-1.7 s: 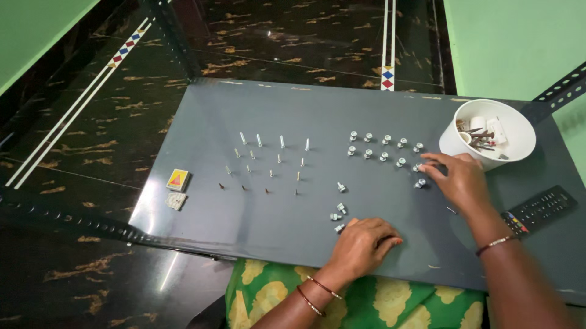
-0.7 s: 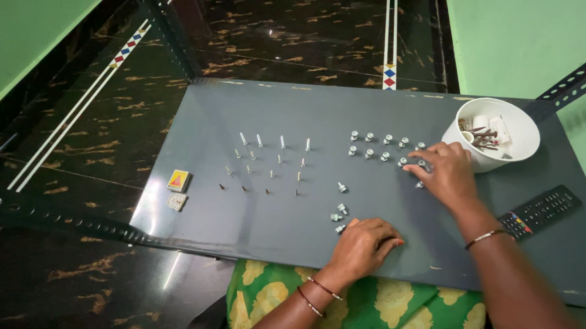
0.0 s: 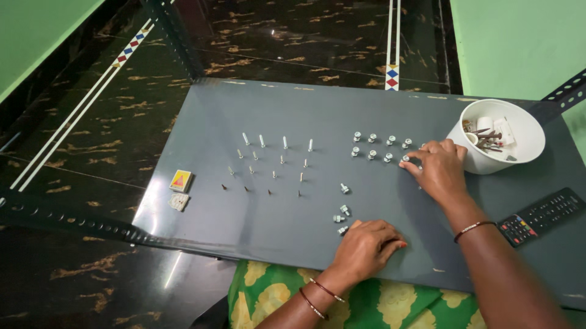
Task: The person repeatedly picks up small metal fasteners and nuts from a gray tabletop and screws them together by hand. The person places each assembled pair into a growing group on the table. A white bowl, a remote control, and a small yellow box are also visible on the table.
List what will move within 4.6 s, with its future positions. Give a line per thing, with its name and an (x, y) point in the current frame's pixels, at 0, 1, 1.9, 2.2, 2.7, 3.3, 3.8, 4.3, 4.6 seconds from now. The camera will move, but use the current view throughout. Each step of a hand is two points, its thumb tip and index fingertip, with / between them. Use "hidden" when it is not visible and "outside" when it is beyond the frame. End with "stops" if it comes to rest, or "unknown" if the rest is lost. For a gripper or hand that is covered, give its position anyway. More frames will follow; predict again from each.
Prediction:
right hand: (402, 166)/(409, 156) (438, 180)/(441, 171) (425, 174)/(432, 167) (424, 173)/(430, 167) (421, 173)/(429, 168) (434, 185)/(435, 177) (422, 191)/(429, 183) (421, 193)/(428, 184) (436, 204)/(443, 189)

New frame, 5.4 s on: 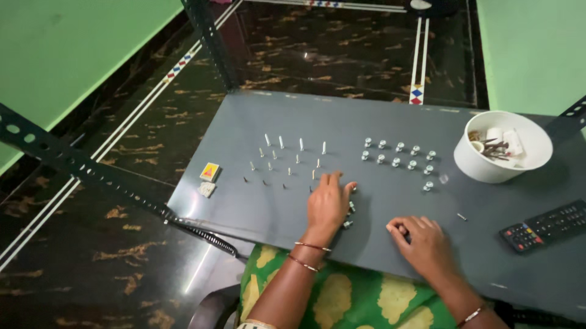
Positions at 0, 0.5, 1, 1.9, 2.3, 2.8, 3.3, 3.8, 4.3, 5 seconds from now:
silver bolt with nut: (353, 189) (355, 186) (392, 220) stops
left hand: (353, 184)/(339, 174) (359, 190)/(345, 188) (389, 222)/(389, 207) (389, 226)/(386, 211) (389, 226)/(385, 213) stops
right hand: (390, 228)/(393, 225) (391, 230)/(394, 228) (403, 218)/(397, 213) (400, 219)/(395, 216) stops

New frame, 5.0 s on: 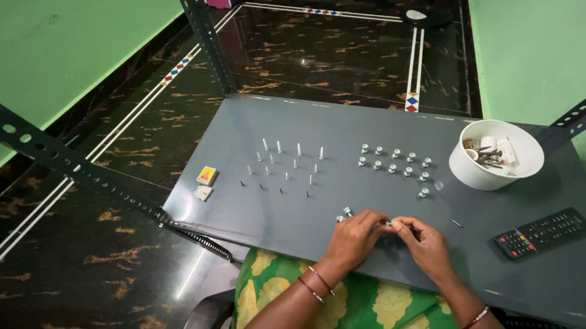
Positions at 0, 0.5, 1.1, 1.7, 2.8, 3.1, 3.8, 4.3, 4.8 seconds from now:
left hand: (387, 227)/(384, 219) (388, 227)/(384, 217) (386, 222)/(382, 219) (385, 226)/(387, 212) outside outside (441, 311)/(446, 282) (388, 228)/(392, 212) (383, 223)/(385, 213)

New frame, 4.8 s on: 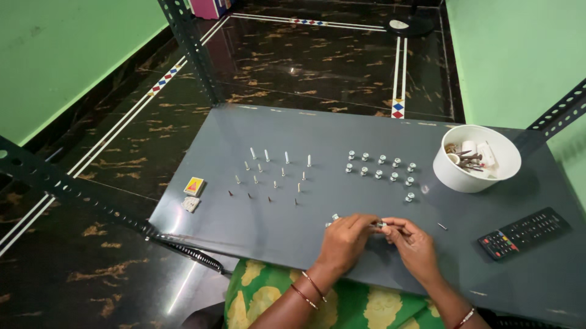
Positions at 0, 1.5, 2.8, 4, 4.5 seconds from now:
left hand: (372, 229)/(373, 219) (379, 232)/(374, 219) (378, 227)/(376, 225) (383, 238)/(376, 225) (381, 234)/(378, 230)

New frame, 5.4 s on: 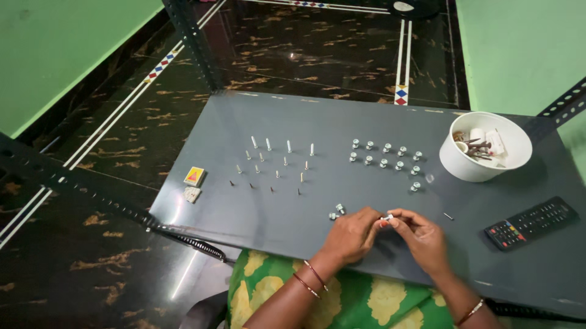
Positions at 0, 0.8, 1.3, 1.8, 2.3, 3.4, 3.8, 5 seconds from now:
silver bolt with nut: (387, 218) (398, 179) (394, 176) (400, 175) stops
left hand: (382, 222)/(380, 218) (357, 198)/(355, 186) (355, 196)/(355, 184) (357, 197)/(355, 185) (357, 199)/(355, 184) (357, 198)/(354, 183) (356, 198)/(353, 182) (362, 197)/(360, 183)
right hand: (393, 221)/(390, 213) (399, 184)/(403, 174) (395, 183)/(400, 170) (413, 211)/(415, 202) (415, 193)/(425, 185) (414, 188)/(423, 179) (411, 204)/(422, 204) (454, 224)/(450, 217)

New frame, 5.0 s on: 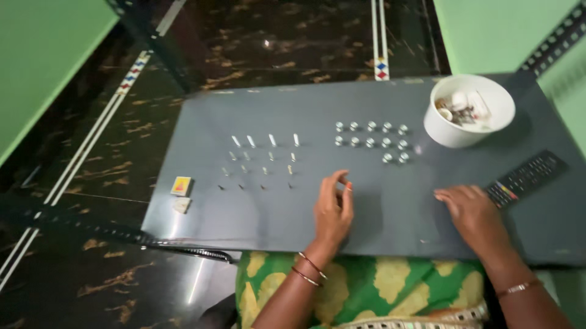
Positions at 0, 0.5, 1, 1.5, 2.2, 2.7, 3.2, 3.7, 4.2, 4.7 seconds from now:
silver bolt with nut: hidden hidden (325, 191) (325, 191) (325, 191) (325, 191) (337, 195) (349, 200) (361, 204) (361, 198)
left hand: (349, 186)/(345, 172) (354, 189)/(349, 172) (379, 235)/(374, 230) (395, 259)/(400, 250) (382, 251)/(389, 239) (381, 230)/(371, 219) (358, 206)/(350, 181) (359, 217)/(366, 193) (366, 213)/(354, 201) (268, 206)/(256, 200)
right hand: (444, 200)/(439, 193) (457, 193)/(459, 190) (397, 186)/(394, 180) (250, 201)/(252, 194) (242, 196)/(242, 179) (356, 201)/(353, 189) (426, 205)/(427, 199) (413, 225)/(412, 209) (411, 222)/(408, 210) (412, 218)/(408, 204)

